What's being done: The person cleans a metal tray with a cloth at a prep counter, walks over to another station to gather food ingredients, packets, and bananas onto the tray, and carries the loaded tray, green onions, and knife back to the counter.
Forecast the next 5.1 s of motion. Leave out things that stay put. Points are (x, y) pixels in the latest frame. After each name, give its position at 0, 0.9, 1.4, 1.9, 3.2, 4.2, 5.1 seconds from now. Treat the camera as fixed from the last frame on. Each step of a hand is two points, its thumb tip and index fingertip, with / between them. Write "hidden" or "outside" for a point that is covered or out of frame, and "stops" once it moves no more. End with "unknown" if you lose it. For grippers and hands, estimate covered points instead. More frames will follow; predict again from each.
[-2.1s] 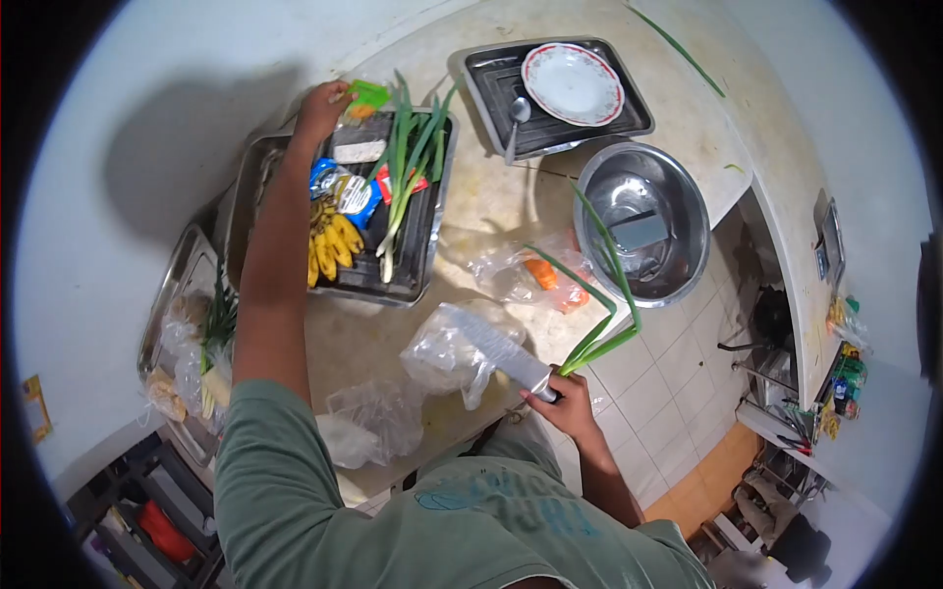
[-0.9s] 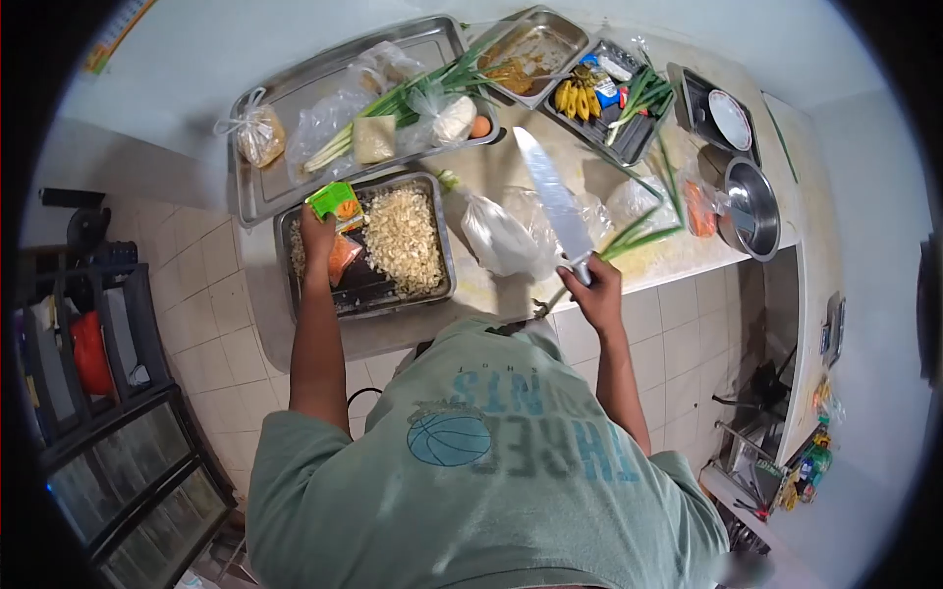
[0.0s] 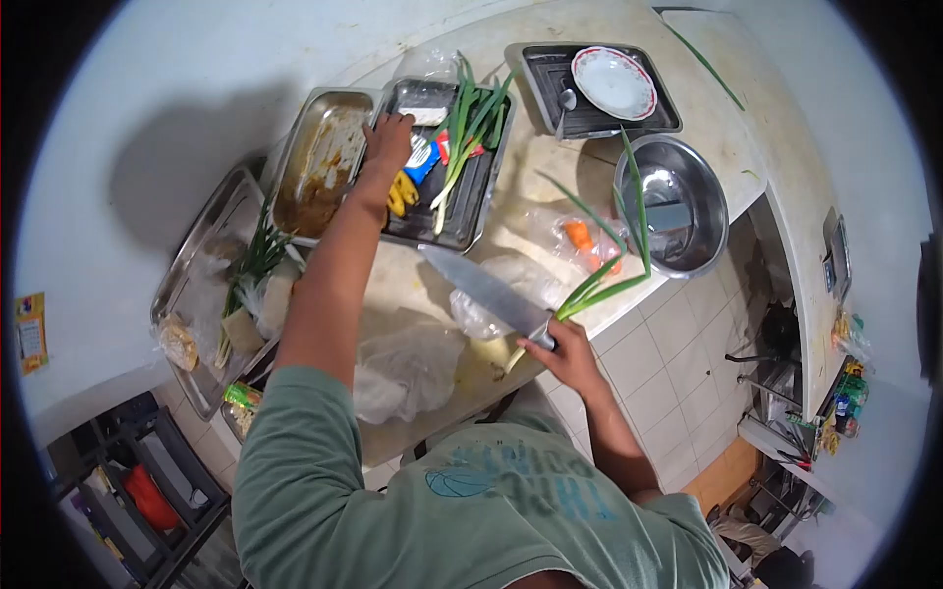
blue and white packet: (418, 156) (422, 147) (324, 268) (282, 498) hidden (245, 497) (245, 497)
bunch of bananas: (399, 191) (399, 191) (399, 191) (399, 191) (396, 191) (266, 448) (274, 464)
large kitchen knife: (494, 297) (506, 285) (512, 320) (417, 417) (559, 353) (421, 431) (414, 482)
green onion stalk: (588, 293) (595, 278) (581, 335) (476, 452) (624, 372) (480, 472) (459, 520)
left hand: (402, 135)/(409, 123) (412, 128)/(410, 110) (291, 302)/(278, 288) (276, 495)/(270, 492) (385, 176)/(391, 149) (244, 457)/(229, 446) (315, 399)/(312, 390)
right hand: (520, 345)/(544, 338) (530, 334)/(541, 318) (512, 379)/(519, 371) (429, 464)/(432, 452) (554, 401)/(566, 398) (430, 474)/(433, 464) (412, 513)/(415, 506)

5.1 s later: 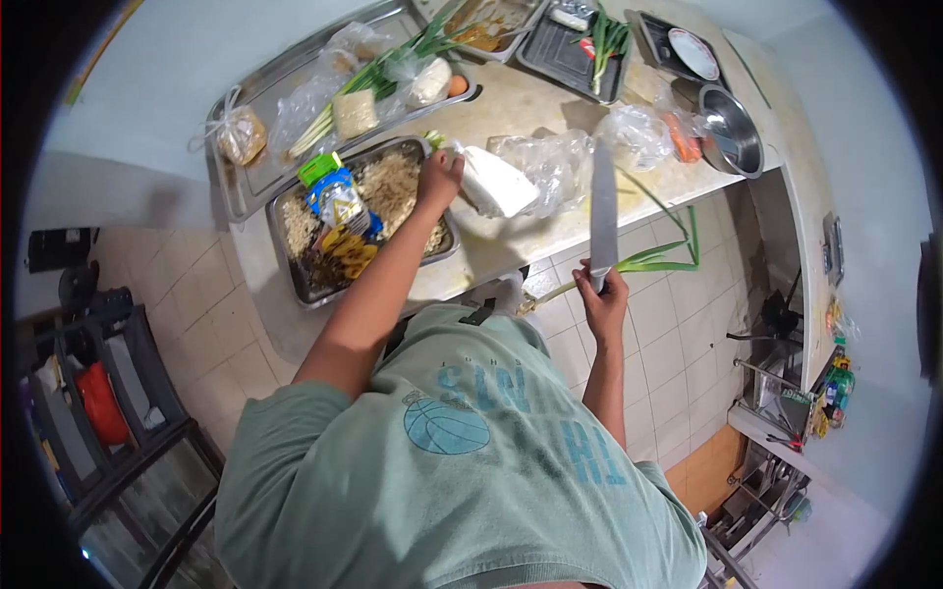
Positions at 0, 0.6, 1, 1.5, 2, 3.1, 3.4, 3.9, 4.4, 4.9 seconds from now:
white bag of powder: (495, 181) (506, 185) (443, 220) (300, 314) (288, 307) (273, 307) (417, 352) (671, 389) (740, 351) (765, 388)
metal tray of chopped food: (361, 219) (361, 219) (361, 219) (361, 219) (366, 207) (388, 233) (615, 340) (756, 415) (790, 401) (793, 440)
large kitchen knife: (603, 211) (623, 194) (624, 206) (531, 169) (455, 147) (522, 193) (700, 344) (779, 422) (793, 425) (794, 462)
green onion stalk: (645, 261) (656, 232) (648, 246) (568, 197) (500, 155) (550, 238) (703, 378) (774, 442) (786, 444) (785, 477)
left hand: (457, 159)/(443, 161) (504, 155)/(498, 158) (390, 174)/(404, 171) (258, 257)/(277, 276) (276, 247)/(286, 258) (289, 250)/(294, 266) (486, 294)/(477, 306) (727, 366)/(710, 374) (779, 352)/(769, 357) (795, 391)/(788, 394)
right hand: (576, 274)/(581, 264) (589, 249)/(604, 233) (586, 263)/(590, 265) (508, 223)/(516, 234) (454, 199)/(469, 203) (505, 273)/(516, 285) (664, 391)/(662, 396) (756, 448)/(749, 453) (775, 445)/(768, 451) (779, 472)/(772, 476)

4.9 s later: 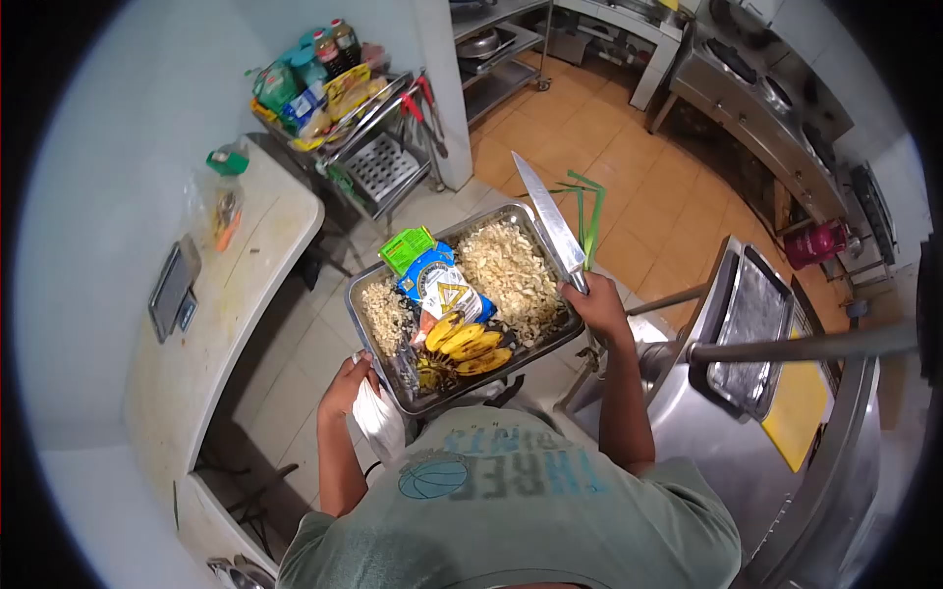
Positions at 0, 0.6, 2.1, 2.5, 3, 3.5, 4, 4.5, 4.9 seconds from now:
white bag of powder: (380, 421) (420, 337) (286, 478) (145, 529) (121, 486) (121, 463) (85, 446) (103, 327) (121, 303)
metal tray of chopped food: (467, 308) (503, 237) (317, 334) (149, 443) (134, 408) (142, 389) (146, 383) stops
large kitchen knife: (551, 218) (583, 142) (281, 211) (85, 390) (79, 368) (93, 354) (94, 348) (98, 423) (106, 417)
green onion stalk: (589, 236) (614, 158) (301, 213) (87, 394) (81, 370) (96, 357) (94, 355) (97, 431) (103, 416)
left hand: (367, 354)/(376, 372) (411, 262)/(419, 279) (235, 429)/(251, 440) (121, 495)/(127, 499) (104, 459)/(110, 465) (107, 435)/(113, 446) (74, 423)/(80, 421) (90, 307)/(95, 303) (90, 312)/(90, 300)
right hand: (563, 286)/(576, 292) (593, 196)/(602, 207) (312, 280)/(330, 265) (101, 425)/(107, 420) (92, 399)/(98, 395) (103, 380)/(109, 378) (103, 380)/(107, 371) (106, 447)/(109, 447) (111, 448)/(113, 443)

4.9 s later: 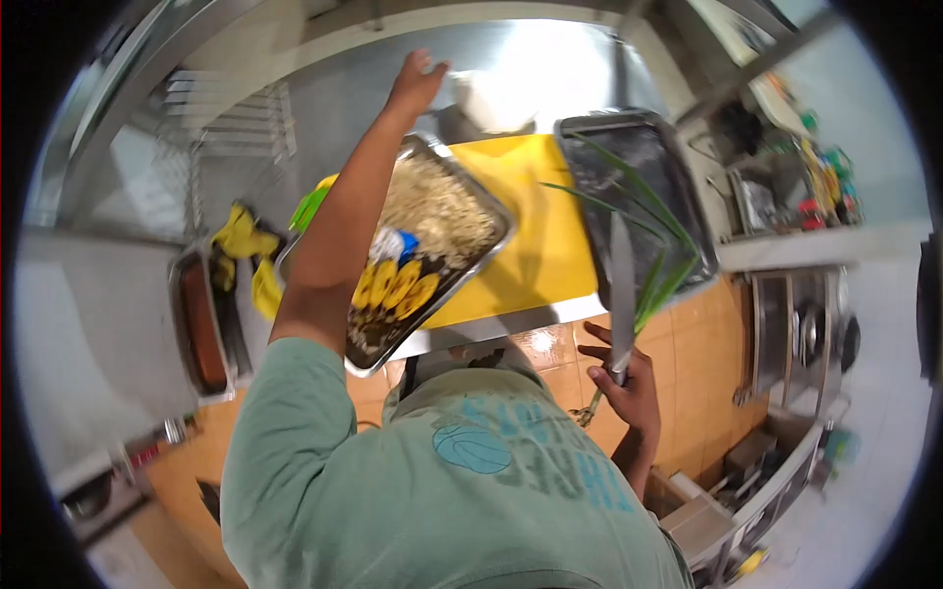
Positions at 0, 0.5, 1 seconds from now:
large kitchen knife: (622, 294) (625, 281) (583, 304)
green onion stalk: (656, 290) (646, 281) (608, 298)
yellow cloth with black trim: (246, 250) (237, 256) (222, 224)
left hand: (444, 67)/(420, 52) (270, 308)/(258, 239) (249, 234)/(224, 231)
right hand: (592, 370)/(596, 357) (568, 371)/(563, 350) (530, 381)/(533, 378)

